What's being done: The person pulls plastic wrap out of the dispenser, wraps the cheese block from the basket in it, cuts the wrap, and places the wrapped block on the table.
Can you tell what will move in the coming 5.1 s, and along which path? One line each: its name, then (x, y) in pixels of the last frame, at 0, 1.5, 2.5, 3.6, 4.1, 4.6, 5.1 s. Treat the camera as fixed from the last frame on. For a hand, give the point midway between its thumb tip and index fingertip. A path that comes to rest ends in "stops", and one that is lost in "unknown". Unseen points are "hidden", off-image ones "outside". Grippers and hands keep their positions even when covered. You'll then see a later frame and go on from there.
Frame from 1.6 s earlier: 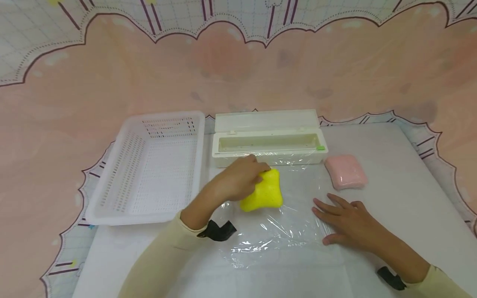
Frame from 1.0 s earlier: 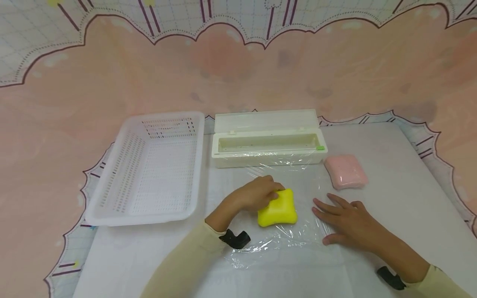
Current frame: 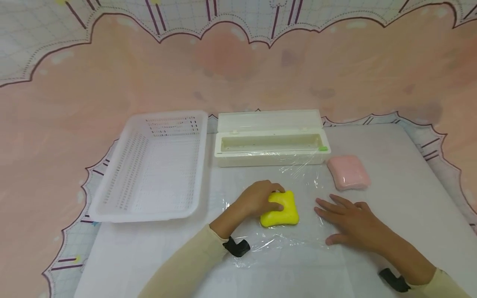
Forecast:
yellow cheese block: (279, 209) (278, 206) (278, 206) (276, 205) (276, 201) (274, 179) (273, 172)
clear plastic wrap sheet: (277, 215) (276, 203) (274, 198) (274, 195) (275, 191) (274, 177) (273, 171)
left hand: (278, 200) (228, 237) (227, 211) (264, 217) (265, 204) (259, 166) (258, 164)
right hand: (313, 226) (315, 238) (307, 213) (281, 217) (279, 205) (276, 174) (274, 164)

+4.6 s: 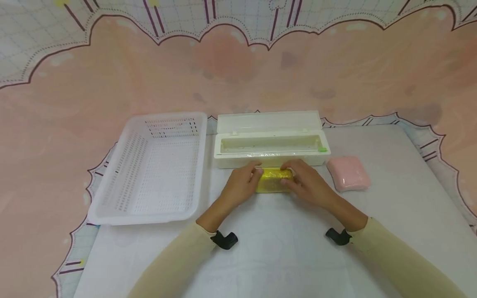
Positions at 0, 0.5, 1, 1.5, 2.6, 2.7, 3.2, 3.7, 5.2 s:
green slide cutter: (323, 150) (323, 150) (323, 150) (323, 150) hidden hidden hidden hidden (218, 154)
left hand: (258, 168) (258, 166) (266, 160) (310, 147) (303, 146) (301, 146) (295, 146) (269, 148) (213, 148)
right hand: (275, 176) (273, 165) (295, 154) (313, 150) stops

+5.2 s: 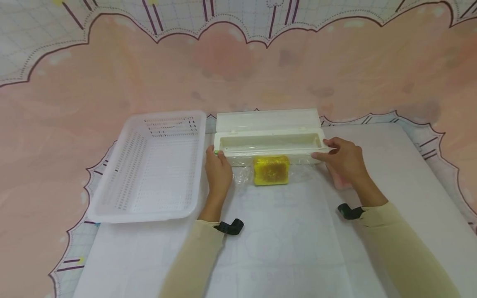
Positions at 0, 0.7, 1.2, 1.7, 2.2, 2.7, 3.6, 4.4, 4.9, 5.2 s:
yellow cheese block: (271, 171) (273, 170) (276, 193) (276, 203) (275, 205) (273, 205) (270, 202) (270, 195) stops
clear plastic wrap sheet: (271, 171) (273, 170) (276, 193) (274, 204) (274, 206) (266, 211) (270, 214) (271, 206) (271, 196) (271, 195)
left hand: (212, 147) (257, 167) (257, 181) (261, 186) (263, 192) (255, 200) (255, 204) (256, 218) (262, 204) (261, 201)
right hand: (312, 148) (283, 166) (282, 181) (275, 182) (271, 192) (278, 184) (275, 194) (275, 218) (271, 206) (269, 197)

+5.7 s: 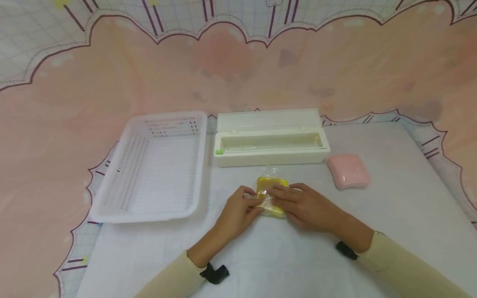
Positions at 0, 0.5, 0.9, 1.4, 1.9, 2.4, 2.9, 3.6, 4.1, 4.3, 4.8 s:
left hand: (259, 204) (255, 203) (253, 205) (246, 191) (250, 193) (248, 190) (248, 197) (259, 213) (257, 199) (256, 204) (256, 206)
right hand: (273, 205) (269, 207) (280, 185) (284, 198) (278, 194) (276, 199) (275, 208) (265, 213) (262, 199) (266, 204) (268, 205)

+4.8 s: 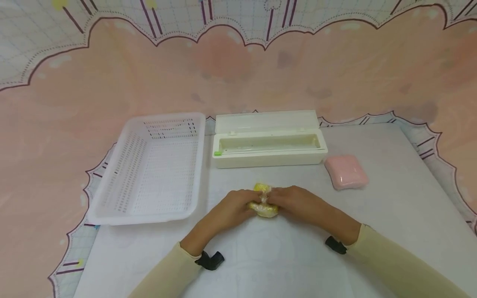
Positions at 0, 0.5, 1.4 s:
yellow cheese block: (264, 200) (274, 207) (307, 178)
clear plastic wrap sheet: (264, 200) (274, 207) (307, 178)
left hand: (255, 207) (264, 199) (291, 173)
right hand: (267, 206) (276, 197) (312, 177)

